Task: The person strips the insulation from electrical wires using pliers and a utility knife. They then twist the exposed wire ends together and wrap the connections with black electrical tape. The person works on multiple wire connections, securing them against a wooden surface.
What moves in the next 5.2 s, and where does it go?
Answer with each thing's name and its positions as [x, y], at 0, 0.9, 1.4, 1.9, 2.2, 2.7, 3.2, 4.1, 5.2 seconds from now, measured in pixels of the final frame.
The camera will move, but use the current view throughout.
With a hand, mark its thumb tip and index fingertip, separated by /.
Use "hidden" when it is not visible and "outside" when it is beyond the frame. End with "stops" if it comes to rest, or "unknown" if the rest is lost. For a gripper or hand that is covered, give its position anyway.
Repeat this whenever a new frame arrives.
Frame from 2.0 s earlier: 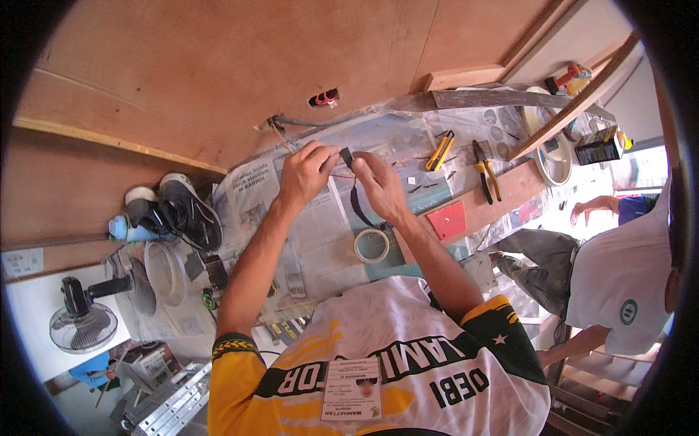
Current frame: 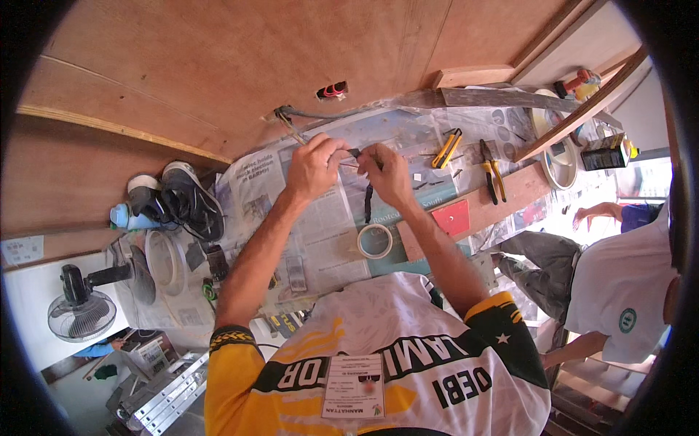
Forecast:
black electrical tape strip: [368, 196] [347, 196] [353, 159] [375, 184] [337, 155] [341, 158] [332, 151] [348, 174] [352, 173]
gray cable with spliced thin wires: [299, 138] [296, 135] [302, 134] [326, 133] [333, 127] [323, 127] [322, 123] [327, 129] [327, 149]
left hand: [343, 153]/[345, 147] [340, 145]/[344, 136] [344, 150]/[347, 145] [341, 131]/[340, 124] [340, 127]/[333, 126] [325, 130]/[323, 130] [324, 127]/[322, 130] [328, 133]/[328, 132] [324, 154]/[325, 148]
right hand: [361, 160]/[360, 158] [356, 180]/[362, 170] [355, 164]/[353, 170] [390, 160]/[379, 165] [353, 141]/[348, 139] [337, 135]/[338, 134] [329, 132]/[328, 130] [342, 135]/[339, 143] [356, 161]/[362, 151]

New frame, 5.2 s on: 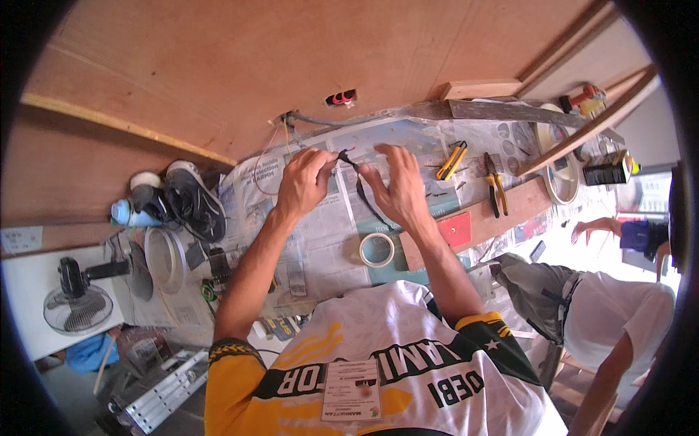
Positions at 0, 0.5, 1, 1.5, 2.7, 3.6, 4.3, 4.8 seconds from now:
black electrical tape strip: [359, 183] [346, 164] [346, 172] [358, 180] [345, 183] [345, 185] [352, 178] [345, 188]
gray cable with spliced thin wires: [335, 157] [334, 160] [317, 152] [312, 153] [315, 159] [317, 160] [305, 140] [307, 147]
left hand: [332, 162]/[334, 156] [337, 162]/[331, 160] [341, 180]/[339, 172] [341, 178]/[336, 169] [323, 162]/[322, 155] [317, 165]/[318, 154] [337, 158]/[333, 149] [330, 165]/[325, 156]
right hand: [364, 172]/[370, 162] [352, 171]/[348, 191] [357, 159]/[358, 157] [370, 195]/[370, 191] [348, 196]/[356, 199] [351, 197]/[351, 198] [370, 180]/[353, 193] [346, 203]/[347, 210]

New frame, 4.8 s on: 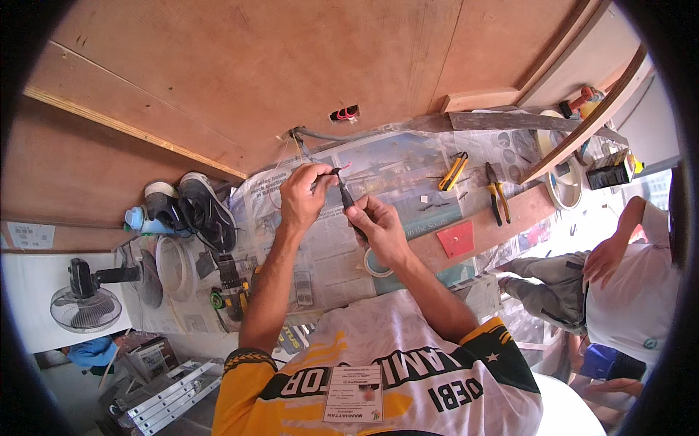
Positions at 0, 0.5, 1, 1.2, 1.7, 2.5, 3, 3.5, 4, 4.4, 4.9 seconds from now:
black electrical tape strip: [346, 197] [339, 157] [344, 191] [348, 188] [365, 168] [348, 177] [340, 181] [337, 154] [339, 178] [342, 200] [342, 169]
gray cable with spliced thin wires: [310, 159] [313, 160] [316, 172] [317, 175] [318, 166] [322, 170] [317, 167] [319, 171] [314, 166] [315, 168] [322, 170]
left hand: [332, 176]/[327, 168] [335, 185]/[330, 178] [330, 175]/[333, 159] [329, 177]/[333, 161] [339, 192]/[339, 176] [335, 172]/[337, 162] [327, 169]/[323, 162] [329, 171]/[325, 166] [323, 169]/[327, 160] [321, 171]/[321, 164] [333, 179]/[333, 173]
right hand: [347, 211]/[349, 218] [354, 148]/[345, 144] [362, 205]/[357, 190] [360, 187]/[343, 193] [359, 174]/[359, 169] [353, 200]/[348, 186] [341, 186]/[340, 184] [344, 147]/[341, 143] [357, 202]/[353, 191] [342, 184]/[338, 188] [358, 167]/[352, 162]

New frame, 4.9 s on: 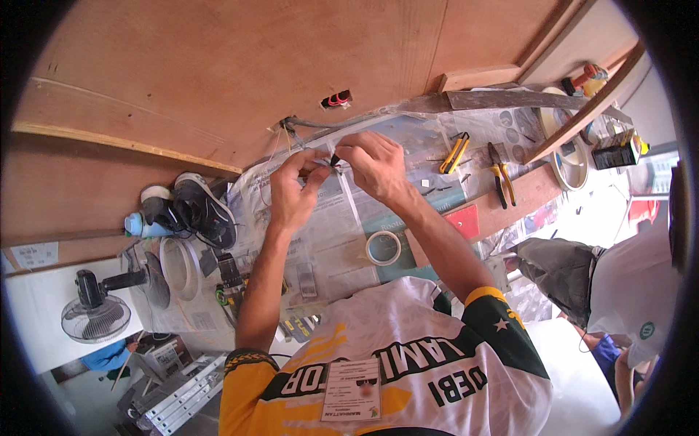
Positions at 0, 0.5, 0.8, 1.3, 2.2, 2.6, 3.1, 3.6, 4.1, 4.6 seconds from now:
black electrical tape strip: [334, 160] [340, 188] [337, 194] [338, 175] [345, 191] [339, 209] [325, 161] [331, 159] [333, 193] [328, 192]
right hand: [351, 157]/[345, 152] [361, 173]/[334, 185] [346, 172]/[322, 186] [339, 185]/[345, 187] [368, 166]/[343, 174] [338, 182]/[330, 187] [329, 159]/[329, 157] [346, 161]/[331, 145] [336, 170]/[332, 183] [327, 179]/[328, 189]

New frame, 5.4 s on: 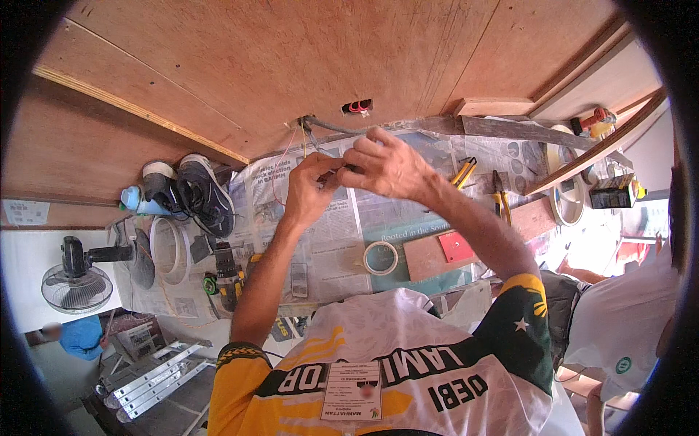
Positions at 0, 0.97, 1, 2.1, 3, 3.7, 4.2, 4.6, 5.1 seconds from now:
black electrical tape strip: [347, 167] [342, 172] [342, 175] [346, 173] [339, 179] [344, 162] [333, 188] [341, 164] [342, 162]
left hand: [342, 177]/[343, 161] [326, 153]/[329, 140] [326, 152]/[329, 139] [333, 158]/[337, 145] [325, 167]/[324, 158] [330, 182]/[331, 172] [323, 164]/[330, 149] [329, 161]/[329, 150] [334, 180]/[338, 169]
right hand: [358, 180]/[351, 175] [353, 203]/[349, 191] [354, 205]/[348, 193] [347, 168]/[345, 172] [338, 178]/[337, 178] [353, 153]/[342, 146] [349, 215]/[346, 193] [340, 175]/[336, 185] [346, 157]/[344, 152]

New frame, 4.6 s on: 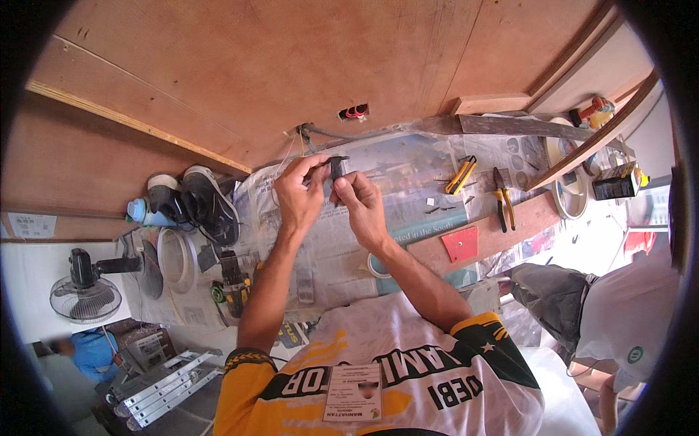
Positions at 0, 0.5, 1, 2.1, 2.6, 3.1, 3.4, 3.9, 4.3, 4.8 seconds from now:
black electrical tape strip: [337, 170] [339, 169] [337, 176] [340, 169] [343, 170] [345, 180] [344, 174] [340, 191] [341, 205] [348, 194]
gray cable with spliced thin wires: [320, 161] [316, 162] [316, 153] [306, 149] [310, 154] [315, 151] [316, 153] [317, 162] [323, 170] [322, 166]
left hand: [325, 168]/[325, 157] [332, 186]/[335, 175] [325, 166]/[328, 153] [330, 182]/[332, 176] [333, 172]/[335, 162] [330, 167]/[331, 158] [333, 168]/[334, 164] [333, 202]/[330, 193] [329, 199]/[334, 193] [336, 194]/[337, 185]
right hand: [337, 181]/[334, 192] [342, 163]/[340, 158] [349, 246]/[334, 231] [340, 160]/[335, 161] [358, 187]/[347, 178] [354, 173]/[351, 175] [346, 182]/[343, 188] [340, 183]/[333, 178] [347, 244]/[343, 237] [352, 203]/[346, 211]

